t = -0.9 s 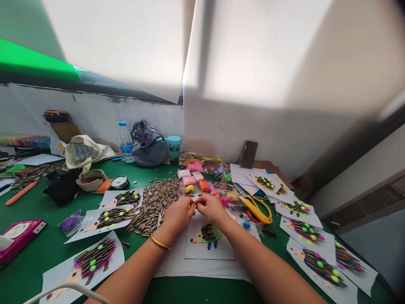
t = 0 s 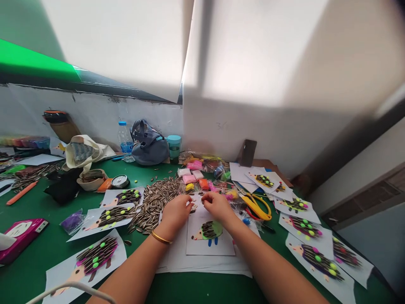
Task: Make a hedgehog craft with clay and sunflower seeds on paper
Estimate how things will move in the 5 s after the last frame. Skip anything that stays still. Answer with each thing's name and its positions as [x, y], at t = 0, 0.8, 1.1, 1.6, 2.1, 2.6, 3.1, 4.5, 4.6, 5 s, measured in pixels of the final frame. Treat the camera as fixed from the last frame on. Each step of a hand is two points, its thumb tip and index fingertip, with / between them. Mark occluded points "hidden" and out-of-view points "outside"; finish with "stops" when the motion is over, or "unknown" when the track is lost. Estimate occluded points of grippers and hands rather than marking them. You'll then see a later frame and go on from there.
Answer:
striped sunflower seed: [202, 201] [200, 204] [201, 205] [205, 204] [205, 208] [216, 222] [215, 224] stops
left hand: [192, 204]/[192, 203] [196, 207]/[200, 209] [196, 205]/[199, 209] [199, 202]/[201, 202] [205, 206]/[203, 212] [197, 220]/[202, 218] stops
right hand: [206, 202]/[201, 201] [203, 207]/[197, 199] [203, 205]/[202, 204] [208, 204]/[206, 203] [207, 209]/[206, 210] [220, 223]/[217, 224] [219, 225]/[218, 225] [217, 226]/[215, 226] stops

